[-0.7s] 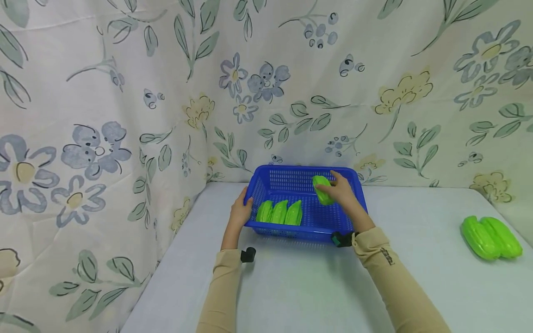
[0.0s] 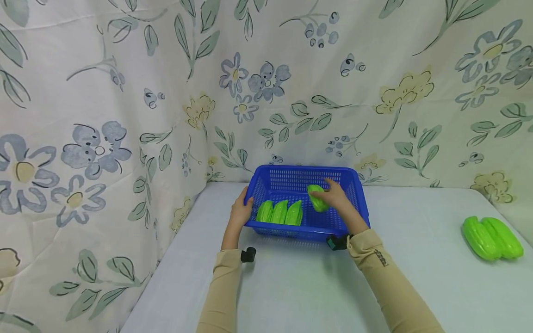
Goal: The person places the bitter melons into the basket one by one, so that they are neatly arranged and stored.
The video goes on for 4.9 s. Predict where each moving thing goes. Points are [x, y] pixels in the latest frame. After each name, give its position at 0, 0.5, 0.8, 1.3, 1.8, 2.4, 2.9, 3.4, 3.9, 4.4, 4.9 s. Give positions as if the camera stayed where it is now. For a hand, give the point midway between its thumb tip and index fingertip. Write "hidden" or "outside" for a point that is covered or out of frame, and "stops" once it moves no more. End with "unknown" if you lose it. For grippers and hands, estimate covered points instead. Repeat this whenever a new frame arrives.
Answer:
green bitter melon: [317, 197] [310, 215] stops
right hand: [320, 186] [318, 193] [317, 197] [317, 198] [327, 193] [335, 187] [349, 184] [364, 183] [381, 186] [397, 191] [419, 197]

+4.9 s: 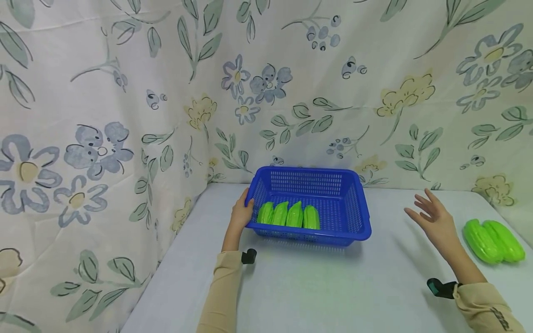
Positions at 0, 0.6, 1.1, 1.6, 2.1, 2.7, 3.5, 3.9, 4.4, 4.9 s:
green bitter melon: [482, 241] [482, 241] [482, 241] [482, 241] [482, 241] [480, 240] [472, 240] [465, 229] [447, 219] [429, 210]
right hand: [420, 199] [446, 208] [467, 213] [486, 221] [486, 223] [485, 224] [481, 227] [475, 217] [454, 208] [435, 198]

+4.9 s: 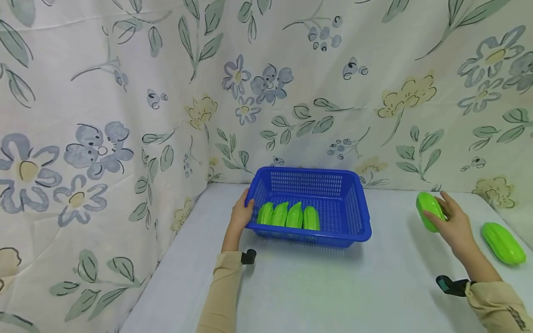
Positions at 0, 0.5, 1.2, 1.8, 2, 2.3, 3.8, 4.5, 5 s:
green bitter melon: [431, 212] [417, 206] [396, 195] [369, 186] [361, 186] [348, 186] [328, 200] [326, 212] [329, 221]
right hand: [436, 200] [422, 194] [401, 183] [374, 175] [365, 173] [352, 175] [330, 188] [328, 197] [328, 204]

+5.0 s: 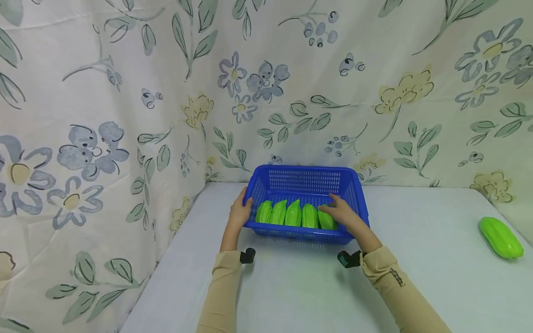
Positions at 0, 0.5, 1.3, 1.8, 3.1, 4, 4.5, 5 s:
right hand: [326, 202] [327, 202] [335, 195] [343, 190] [376, 191] [415, 199] [433, 204] [457, 208]

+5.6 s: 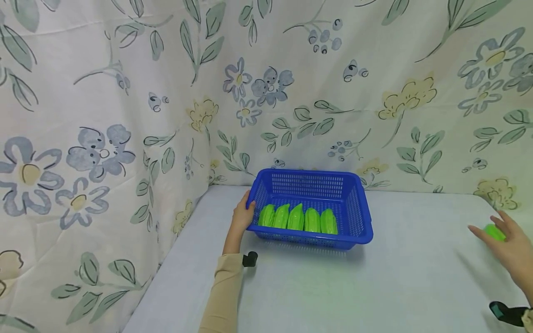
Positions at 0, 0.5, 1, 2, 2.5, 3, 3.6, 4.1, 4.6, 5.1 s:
green bitter melon: [501, 239] [501, 239] [501, 239] [505, 243] [505, 237] [492, 227] [472, 215] [451, 208] [428, 203] [408, 198]
right hand: [496, 220] [517, 229] unknown

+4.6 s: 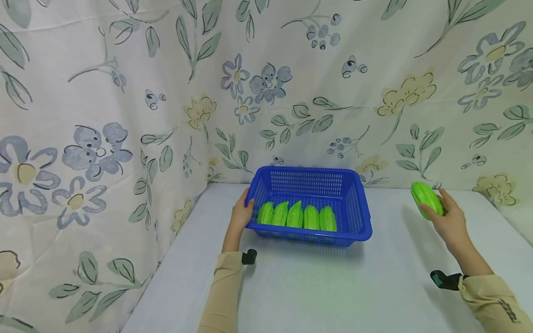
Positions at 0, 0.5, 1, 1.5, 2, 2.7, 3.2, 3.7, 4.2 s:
green bitter melon: [427, 201] [407, 195] [390, 190] [368, 187] [351, 191] [341, 199] [341, 207] [340, 212] [343, 216]
right hand: [436, 196] [414, 190] [397, 185] [373, 182] [355, 185] [344, 191] [344, 195] stops

